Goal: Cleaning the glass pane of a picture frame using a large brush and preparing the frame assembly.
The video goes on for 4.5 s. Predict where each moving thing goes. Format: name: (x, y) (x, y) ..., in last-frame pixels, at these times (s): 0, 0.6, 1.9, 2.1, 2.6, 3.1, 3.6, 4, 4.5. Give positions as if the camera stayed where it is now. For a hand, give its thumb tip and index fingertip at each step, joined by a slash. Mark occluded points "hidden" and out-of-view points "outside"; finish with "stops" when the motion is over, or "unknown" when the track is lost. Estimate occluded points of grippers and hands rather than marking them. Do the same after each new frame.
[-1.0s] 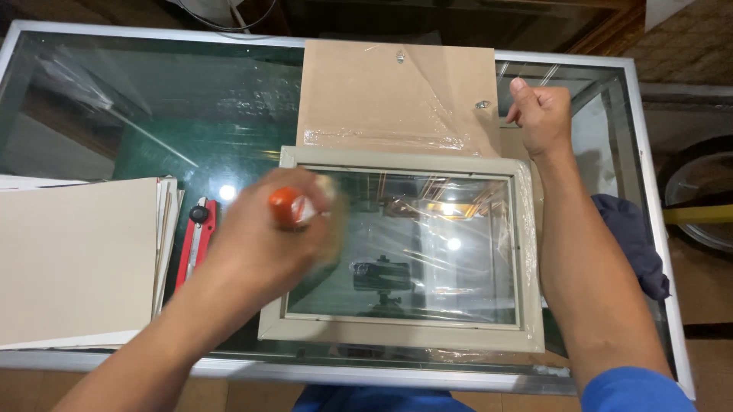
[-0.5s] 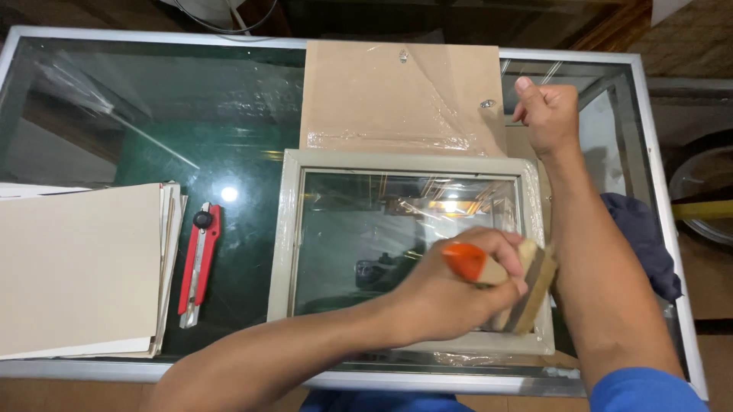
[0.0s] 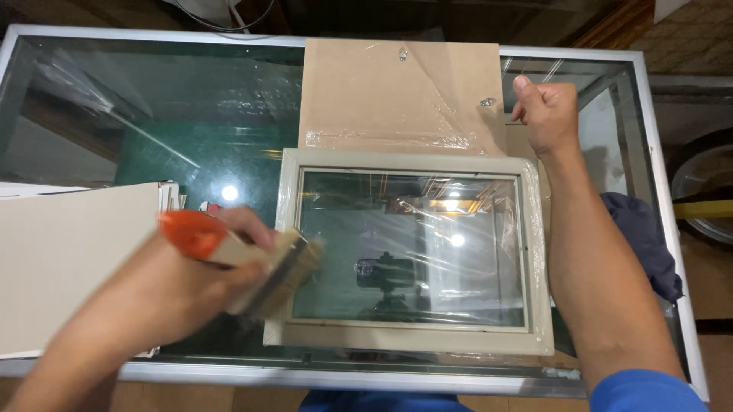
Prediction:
large paintbrush with orange-tipped handle: (243, 259) (348, 103) (451, 264) (431, 128) (446, 200) (464, 254) (508, 286) (511, 150) (457, 82)
left hand: (256, 277)/(268, 265) (348, 124)/(357, 100) (463, 286)/(449, 264) (435, 144)/(421, 127) (455, 219)/(432, 201) (462, 266)/(461, 255) (504, 313)/(502, 297) (509, 180)/(489, 179) (467, 98)/(456, 85)
right hand: (520, 81)/(516, 118) (523, 81)/(516, 119) (521, 80)/(511, 116) (521, 80)/(512, 117) (523, 82)/(516, 120) (523, 82)/(515, 120) (523, 83)/(515, 121) (518, 91)/(507, 102) (522, 81)/(511, 119)

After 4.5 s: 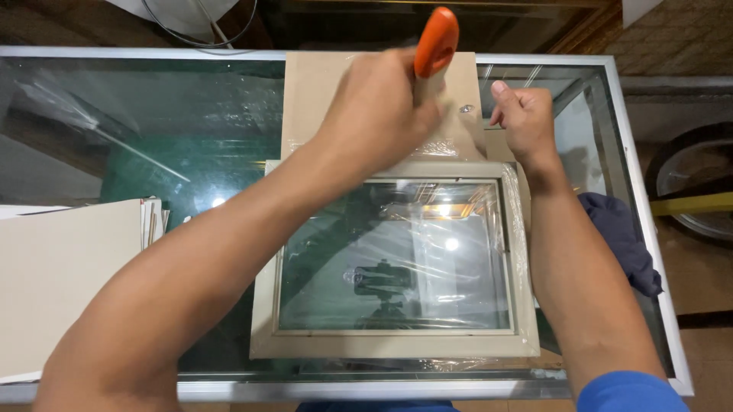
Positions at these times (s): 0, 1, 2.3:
large paintbrush with orange-tipped handle: (427, 89) (500, 201) (276, 175)
left hand: (438, 104)/(427, 92) (509, 206)/(485, 210) (285, 171)/(279, 164)

